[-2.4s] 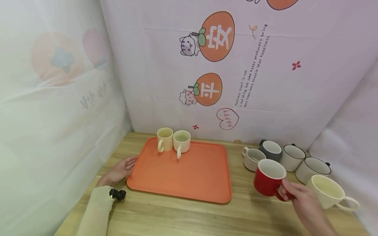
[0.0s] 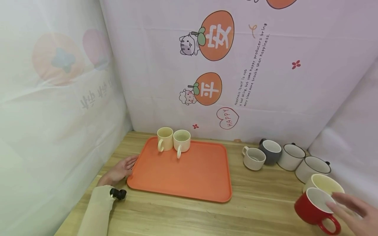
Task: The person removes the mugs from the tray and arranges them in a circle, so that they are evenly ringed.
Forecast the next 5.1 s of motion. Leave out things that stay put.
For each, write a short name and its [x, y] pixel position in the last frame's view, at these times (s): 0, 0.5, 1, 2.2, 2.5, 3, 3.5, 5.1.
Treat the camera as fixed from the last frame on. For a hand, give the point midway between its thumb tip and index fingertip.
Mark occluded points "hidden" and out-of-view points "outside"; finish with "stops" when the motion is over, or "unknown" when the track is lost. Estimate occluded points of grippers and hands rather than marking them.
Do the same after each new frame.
cream mug with ring handle: [182, 141] [182, 141] [182, 141] [181, 149] [186, 156] [220, 165] [259, 185] hidden

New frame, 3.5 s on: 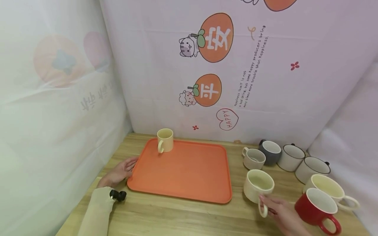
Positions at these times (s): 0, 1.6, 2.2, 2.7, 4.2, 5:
cream mug with ring handle: [259, 186] hidden [287, 198] stops
pale yellow mug: [165, 140] [165, 140] [165, 140] [165, 140] [164, 144] [187, 158]

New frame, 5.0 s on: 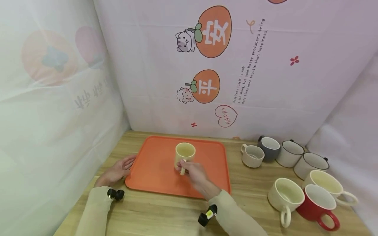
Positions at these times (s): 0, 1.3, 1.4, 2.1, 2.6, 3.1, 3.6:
pale yellow mug: [185, 157] [263, 170] [264, 171] stops
right hand: [182, 162] [251, 168] [252, 167] [252, 166] [251, 175] [286, 197] [289, 206]

